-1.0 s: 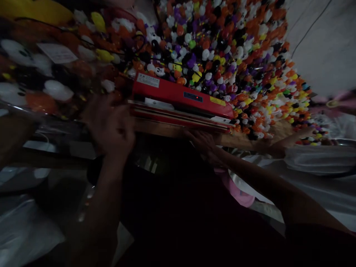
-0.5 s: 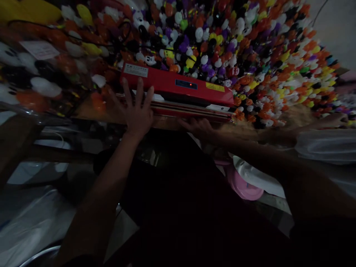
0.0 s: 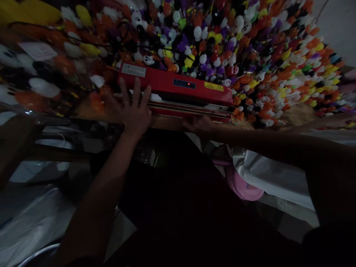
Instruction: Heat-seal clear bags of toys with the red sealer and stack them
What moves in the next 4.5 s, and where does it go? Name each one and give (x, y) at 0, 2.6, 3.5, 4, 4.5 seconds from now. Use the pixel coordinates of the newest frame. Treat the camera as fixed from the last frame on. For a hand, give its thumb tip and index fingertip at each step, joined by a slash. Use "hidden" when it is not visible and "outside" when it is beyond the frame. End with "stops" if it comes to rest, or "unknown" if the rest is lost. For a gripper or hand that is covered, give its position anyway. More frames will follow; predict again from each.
clear bag of toys: (32, 76) (31, 32) (183, 157) (179, 157) (181, 155)
right hand: (193, 126)/(184, 122) outside (214, 102)/(214, 112) (212, 115)/(207, 123) (217, 114)/(212, 123)

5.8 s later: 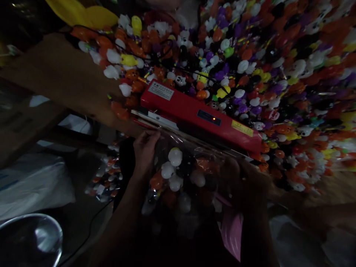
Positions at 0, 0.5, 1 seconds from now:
right hand: (229, 158)/(222, 158) (191, 129)/(202, 144) (197, 140)/(192, 141)

